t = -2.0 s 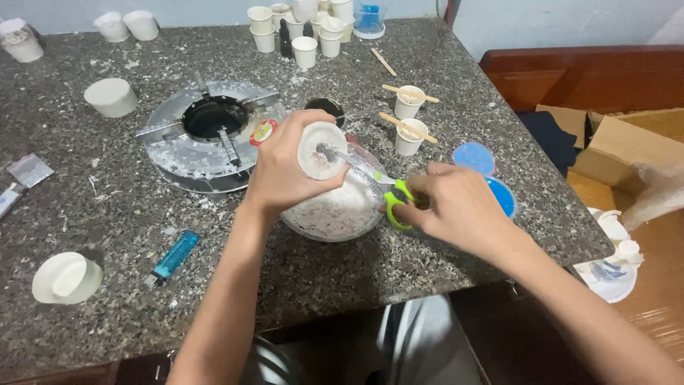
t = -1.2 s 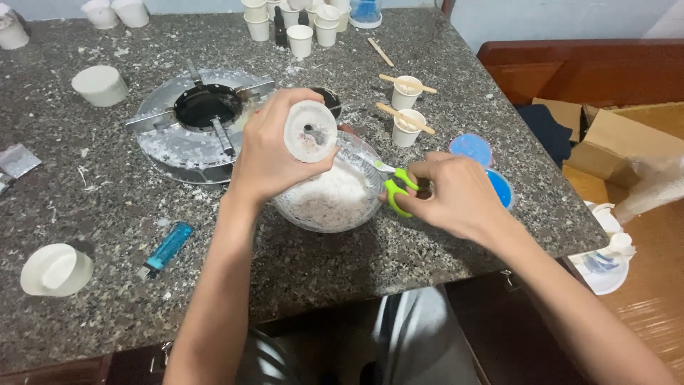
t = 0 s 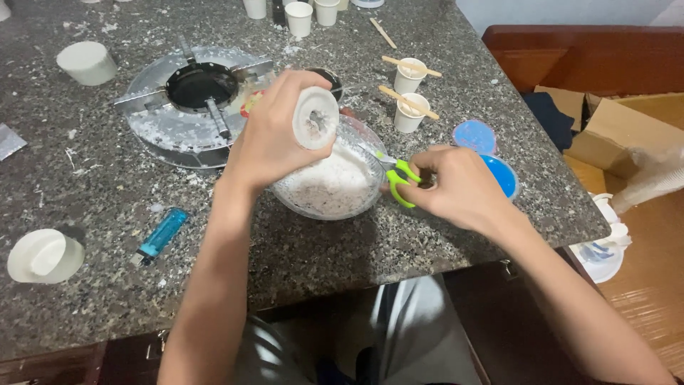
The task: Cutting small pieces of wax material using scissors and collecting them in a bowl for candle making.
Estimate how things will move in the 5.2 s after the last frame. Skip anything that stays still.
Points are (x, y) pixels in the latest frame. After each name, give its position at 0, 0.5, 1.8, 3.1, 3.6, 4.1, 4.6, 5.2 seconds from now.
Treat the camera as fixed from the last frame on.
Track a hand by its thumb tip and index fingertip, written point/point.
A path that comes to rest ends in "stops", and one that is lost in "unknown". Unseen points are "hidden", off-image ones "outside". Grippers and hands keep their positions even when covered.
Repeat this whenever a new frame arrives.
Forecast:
white wax block: (315, 118) (323, 128) (327, 130) (324, 125) (332, 130) (326, 124) (328, 122) (332, 127)
left hand: (325, 139)/(326, 91) (324, 152)/(338, 111) (332, 157)/(344, 112) (331, 154)/(341, 96) (338, 158)/(348, 102) (331, 150)/(341, 98) (337, 148)/(341, 92) (335, 145)/(346, 100)
right hand: (394, 184)/(431, 193) (389, 190)/(419, 207) (388, 194)/(430, 198) (387, 201)/(413, 199) (394, 204)/(417, 203) (407, 199)/(437, 203) (406, 194)/(422, 198) (398, 190)/(424, 198)

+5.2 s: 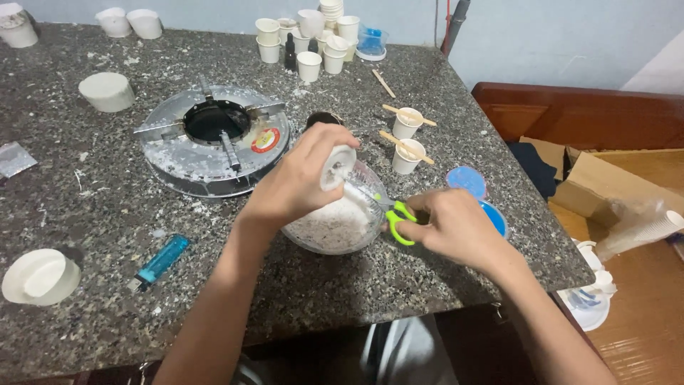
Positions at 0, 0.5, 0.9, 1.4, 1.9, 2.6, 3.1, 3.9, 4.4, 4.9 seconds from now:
green-handled scissors: (387, 206) (394, 206) (377, 201) (387, 200) (376, 195) (372, 201) (388, 200) (387, 206) (392, 208) (380, 207)
white wax block: (338, 168) (329, 158) (341, 167) (334, 158) (339, 160) (341, 157) (327, 156) (320, 154) (312, 150) (321, 159)
left hand: (339, 185)/(353, 145) (334, 178)/(345, 133) (341, 191)/(357, 149) (331, 177)/(352, 137) (354, 191)/(363, 128) (360, 163)/(361, 121) (346, 148)/(350, 116) (328, 131)/(338, 105) (316, 124)/(331, 104) (326, 131)/(347, 120)
right hand: (396, 230)/(421, 238) (406, 233)/(424, 243) (387, 220)/(408, 228) (394, 222)/(421, 233) (383, 215)/(403, 230) (381, 217)/(408, 233) (402, 222)/(418, 236) (380, 229)/(424, 233) (389, 229)/(429, 234) (373, 228)/(412, 237)

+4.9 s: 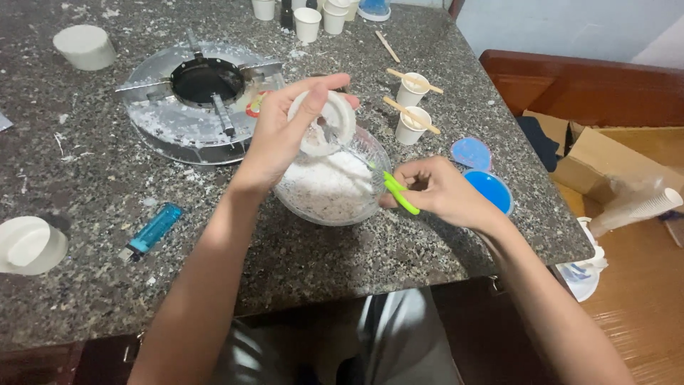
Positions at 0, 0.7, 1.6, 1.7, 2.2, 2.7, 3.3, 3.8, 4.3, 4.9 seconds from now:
green-handled scissors: (384, 176) (373, 176) (378, 177) (376, 176) (405, 167) (366, 113) (357, 96) (368, 101) (369, 97) (369, 95)
white wax block: (323, 122) (327, 121) (345, 138) (344, 139) (319, 114) (334, 125) (332, 106) (343, 112) stops
curved white wax fragment: hidden hidden hidden hidden hidden hidden (248, 93) (67, 160) (95, 155) (95, 155)
left hand: (329, 89)/(352, 80) (340, 98)/(351, 80) (353, 108)/(375, 100) (357, 113)/(376, 105) (323, 77)/(335, 66) (352, 112)/(353, 88) (255, 50)/(265, 31) (61, 110)/(46, 89) (95, 84)/(68, 58) (349, 125)/(350, 88)
right hand: (376, 198)/(417, 208) (367, 196)/(403, 215) (380, 197)/(401, 214) (380, 196)/(403, 212) (396, 194)/(419, 212) (348, 135)/(356, 123) (352, 126)/(351, 102) (361, 126)/(360, 105) (365, 118)/(363, 110) (351, 121)/(356, 137)

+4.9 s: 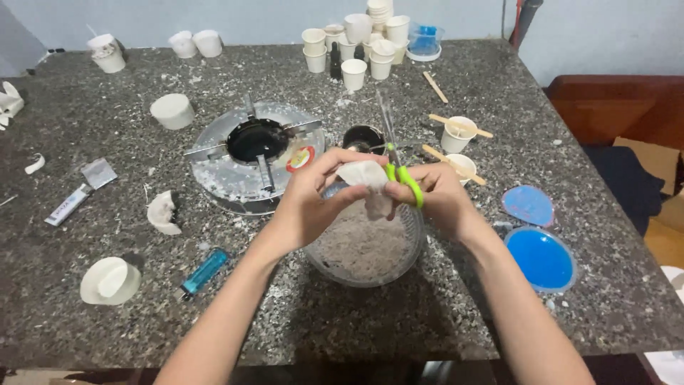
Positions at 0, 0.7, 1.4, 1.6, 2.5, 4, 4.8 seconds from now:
green-handled scissors: (394, 160) (397, 178) (385, 184) (387, 181) (388, 185) (384, 191) (395, 181)
white wax block: (366, 182) (345, 179) (335, 191) (328, 187) (330, 180) (329, 183) (322, 185)
left hand: (374, 191)/(376, 154) (348, 169)/(366, 164) (335, 169)/(371, 164) (331, 165)/(361, 157) (339, 174)/(363, 156) (347, 201)/(361, 151) (316, 159)/(354, 151)
right hand: (376, 186)/(382, 200) (413, 202)/(418, 187) (403, 205)/(407, 196) (402, 197)/(414, 198) (402, 202)/(414, 206) (379, 213)/(408, 205) (397, 203)/(428, 207)

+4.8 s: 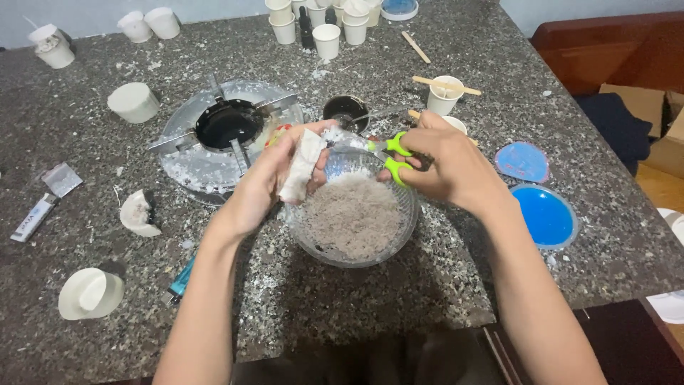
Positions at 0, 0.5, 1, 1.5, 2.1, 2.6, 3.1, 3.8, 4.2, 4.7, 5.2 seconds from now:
green-handled scissors: (383, 151) (373, 161) (380, 155) stops
white wax block: (303, 164) (319, 161) (301, 160) (320, 158) (307, 160) (316, 159) (316, 158) (307, 158) (314, 158) (303, 159) (313, 156)
left hand: (293, 135)/(335, 122) (317, 154)/(345, 128) (299, 145)/(326, 118) (313, 150)/(344, 129) (303, 145)/(330, 118) (311, 149)/(339, 124) (309, 149)/(335, 119) (302, 146)/(329, 116) (305, 147)/(333, 120) (299, 144)/(324, 113) (310, 150)/(334, 119)

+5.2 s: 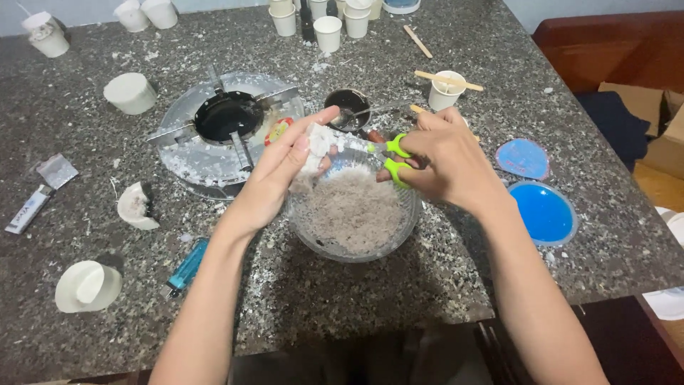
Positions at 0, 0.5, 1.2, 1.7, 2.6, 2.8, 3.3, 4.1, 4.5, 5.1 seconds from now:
left hand: (312, 142)/(336, 111) (308, 140)/(333, 110) (298, 130)/(325, 106) (307, 139)/(333, 111) (308, 137)/(335, 114) (304, 136)/(333, 113) (297, 135)/(325, 108) (308, 138)/(337, 113) (316, 142)/(343, 118) (314, 142)/(342, 116)
right hand: (381, 175)/(425, 175) (387, 182)/(423, 173) (384, 178)/(416, 173) (383, 171)/(420, 176) (381, 176)/(421, 174) (375, 189)/(418, 174) (380, 187)/(418, 182) (388, 179)/(417, 182) (382, 190)/(404, 180) (372, 201)/(408, 177)

